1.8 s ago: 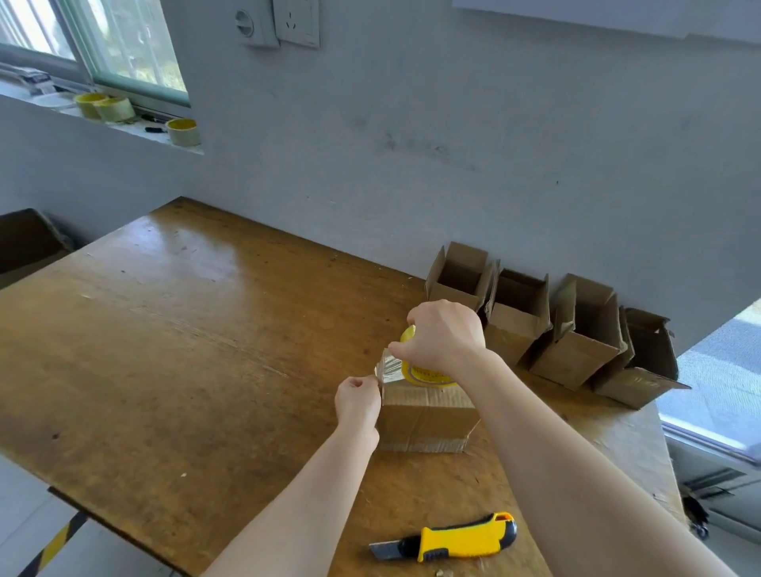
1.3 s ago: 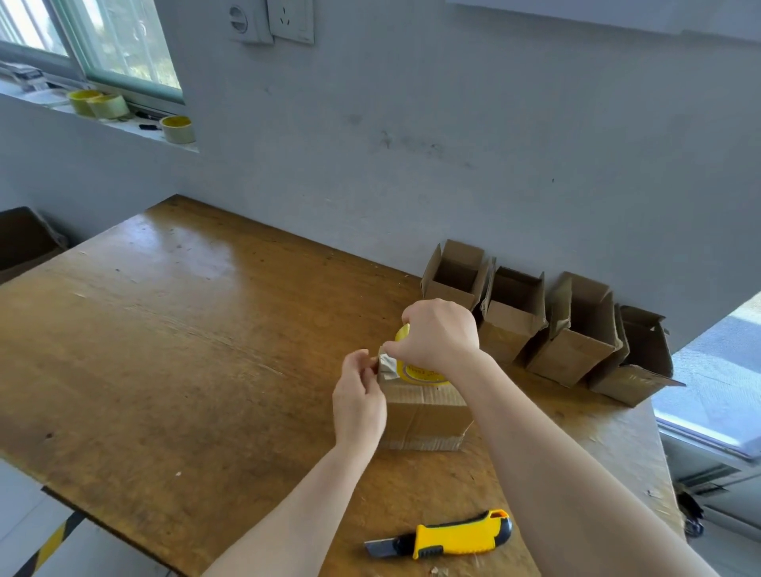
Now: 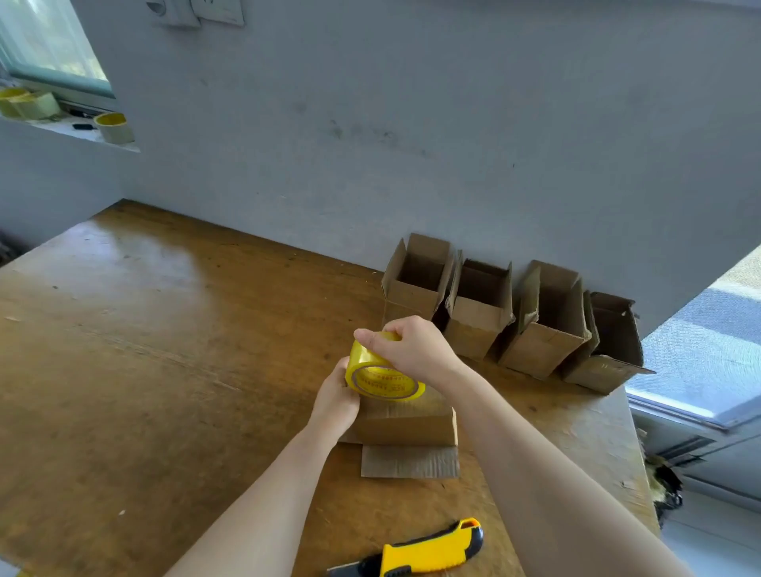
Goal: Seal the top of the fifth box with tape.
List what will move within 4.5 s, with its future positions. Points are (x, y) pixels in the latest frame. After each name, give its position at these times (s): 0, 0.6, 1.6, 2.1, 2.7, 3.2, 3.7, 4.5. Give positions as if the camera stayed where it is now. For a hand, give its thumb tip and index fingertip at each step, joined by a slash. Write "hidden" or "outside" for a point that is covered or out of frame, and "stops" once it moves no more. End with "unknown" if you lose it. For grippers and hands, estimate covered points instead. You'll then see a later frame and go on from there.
small cardboard box: (404, 422) (431, 424) (447, 410) (450, 408) (451, 411) (464, 419) (431, 428) (321, 402)
yellow tape roll: (385, 371) (434, 379) (527, 414) (527, 422) (524, 435) (522, 441) (477, 457) (361, 488)
left hand: (358, 369)/(370, 358) (384, 369)/(398, 363) (394, 365)/(398, 354) (397, 366)/(405, 354) (401, 369)/(412, 359) (450, 374)/(435, 342) (431, 390)/(408, 345) (345, 370)/(318, 330)
right hand: (355, 326)/(387, 356) (415, 338)/(428, 357) (480, 363)/(520, 386) (481, 370)/(514, 393) (484, 385)/(509, 401) (486, 393)/(511, 413) (445, 398)/(467, 427) (343, 436)/(353, 459)

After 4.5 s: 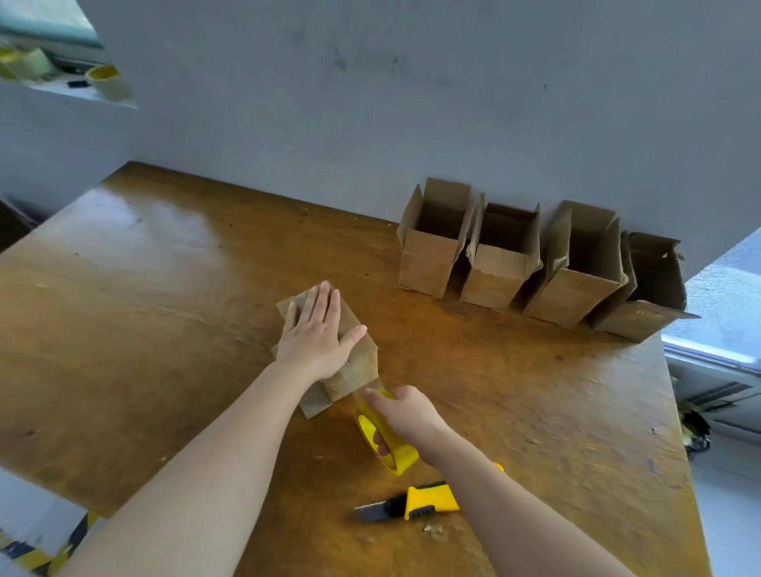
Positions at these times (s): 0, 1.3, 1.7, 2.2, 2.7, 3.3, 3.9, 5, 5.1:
small cardboard box: (339, 355) (322, 347) (322, 347) (322, 347) (322, 347) (331, 329) (325, 326) (315, 311) (315, 309)
yellow tape roll: (384, 435) (362, 429) (355, 431) (330, 422) (328, 423) (317, 417) (320, 412) (305, 413) (304, 412)
yellow and black utility knife: (426, 500) (426, 500) (426, 500) (427, 487) (393, 389) (416, 381) (405, 382) (397, 436) (397, 436)
left hand: (363, 323)/(334, 284) (332, 379)/(304, 340) (341, 384)/(332, 372) (334, 373)/(327, 364) (334, 377)/(329, 363) (339, 376)/(329, 325) (339, 369)/(321, 320) (326, 370)/(323, 318) (327, 369)/(323, 317)
right hand: (364, 387)/(375, 409) (340, 412)/(362, 396) (334, 427)/(345, 401) (422, 520)/(422, 464) (366, 389)/(392, 398) (366, 366)/(395, 371) (355, 365)/(382, 367) (323, 352)/(339, 313) (324, 353)/(341, 320)

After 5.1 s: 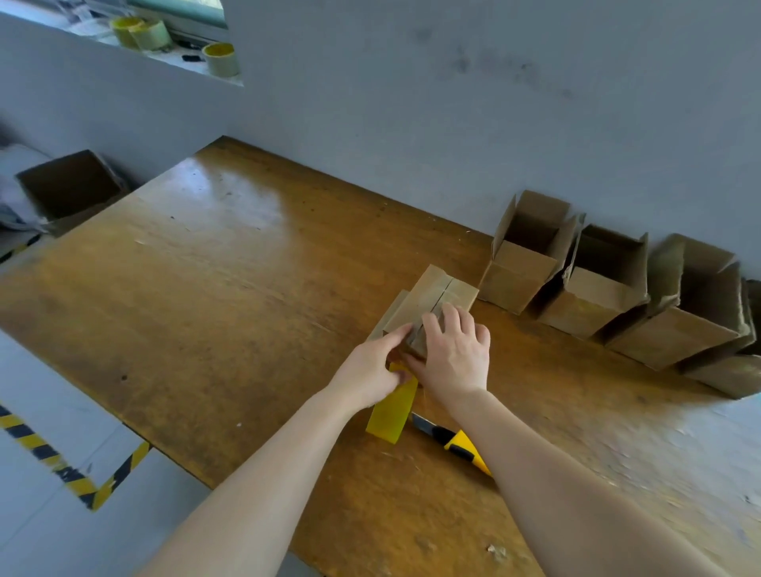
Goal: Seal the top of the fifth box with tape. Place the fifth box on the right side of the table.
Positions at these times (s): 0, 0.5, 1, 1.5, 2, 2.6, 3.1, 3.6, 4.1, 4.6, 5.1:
small cardboard box: (430, 310) (427, 309) (416, 320) (423, 318) (419, 312) (418, 310) (419, 309) (385, 309) (361, 264) (398, 212) (451, 186)
yellow tape roll: (391, 408) (372, 420) (343, 409) (352, 421) (352, 421) (352, 421) (352, 421) (352, 421) (352, 421) (352, 421) hidden
left hand: (409, 368)/(410, 317) (403, 384)/(409, 325) (383, 433)/(389, 418) (409, 365)/(394, 326) (407, 354)/(400, 301) (404, 352)/(399, 297) (397, 328)/(371, 303) (359, 314)/(356, 287) (354, 289)/(356, 271) (399, 258)/(400, 248) (444, 212)/(443, 206)
right hand: (405, 352)/(426, 322) (410, 349)/(423, 314) (418, 358)/(420, 309) (427, 363)/(425, 315) (433, 363)/(430, 307) (432, 359)/(428, 307) (463, 310)/(462, 319) (409, 314)/(402, 294) (410, 297)/(447, 281) (441, 253)/(454, 244) (489, 229)/(495, 225)

